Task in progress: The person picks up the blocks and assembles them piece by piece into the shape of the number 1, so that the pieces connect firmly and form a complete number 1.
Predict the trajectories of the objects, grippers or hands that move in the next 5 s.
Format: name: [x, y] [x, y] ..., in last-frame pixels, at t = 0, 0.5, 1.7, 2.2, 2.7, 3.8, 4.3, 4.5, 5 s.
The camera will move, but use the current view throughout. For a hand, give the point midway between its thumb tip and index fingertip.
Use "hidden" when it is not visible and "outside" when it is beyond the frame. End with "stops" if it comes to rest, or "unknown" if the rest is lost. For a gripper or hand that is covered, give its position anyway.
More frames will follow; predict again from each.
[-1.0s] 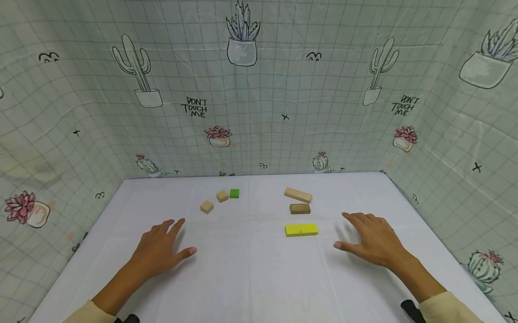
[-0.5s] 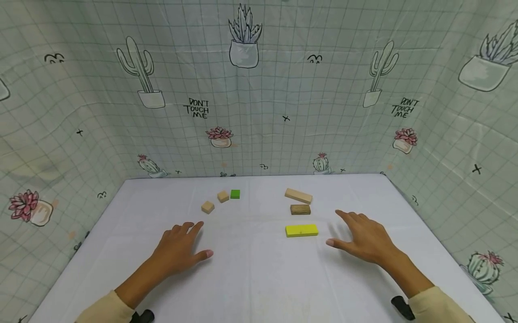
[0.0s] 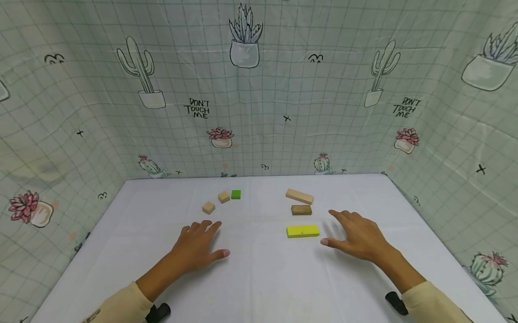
yellow rectangular block: [303, 231] [303, 231] [303, 231] [303, 231] [303, 231] [304, 232] [303, 232] [300, 232] [289, 234]
left hand: [228, 236] [246, 237] [278, 234] [287, 230] [294, 229] [294, 232] [292, 233] [288, 233] [279, 235]
right hand: [326, 225] [320, 221] [312, 213] [308, 210] [306, 208] [308, 214] stops

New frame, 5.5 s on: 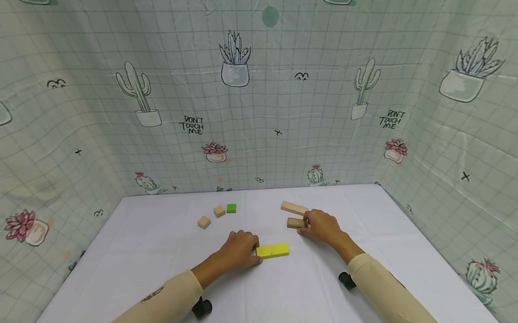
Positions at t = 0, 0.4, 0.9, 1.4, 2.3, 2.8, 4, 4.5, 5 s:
yellow rectangular block: [273, 250] [262, 256] [252, 265] [244, 272] [242, 274] stops
left hand: [262, 253] [252, 258] [241, 268] [232, 275] [231, 277] stops

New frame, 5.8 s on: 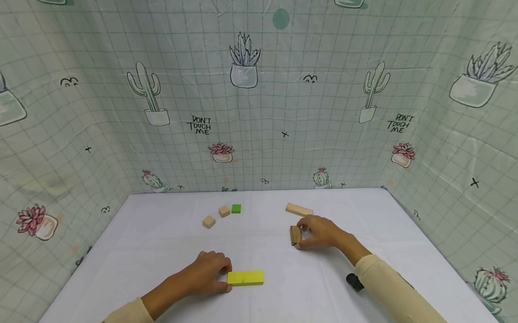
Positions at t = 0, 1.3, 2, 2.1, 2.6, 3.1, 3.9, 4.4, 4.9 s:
dark brown wooden block: [295, 235] [280, 238] [274, 241] [273, 241] [269, 243] [265, 247] [257, 250] [253, 253] [249, 256]
right hand: [299, 235] [282, 239] [277, 242] [276, 242] [272, 244] [269, 247] [261, 251] [256, 253] [251, 255]

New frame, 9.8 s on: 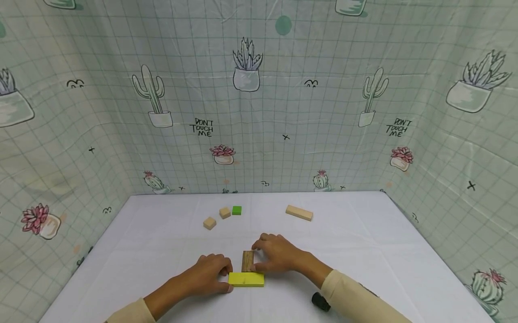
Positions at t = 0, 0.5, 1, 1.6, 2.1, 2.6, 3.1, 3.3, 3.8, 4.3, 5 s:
right hand: [254, 257] [263, 248] [272, 239] [283, 228] [289, 223] [296, 218] [302, 216] [303, 215] [306, 217] stops

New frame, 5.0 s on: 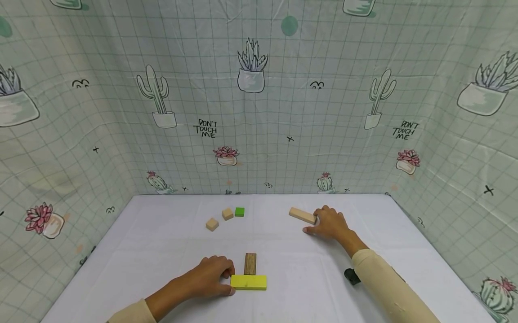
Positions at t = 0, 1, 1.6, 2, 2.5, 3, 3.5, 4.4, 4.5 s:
right hand: [311, 222] [312, 227] [306, 231] [304, 230] [302, 220] stops

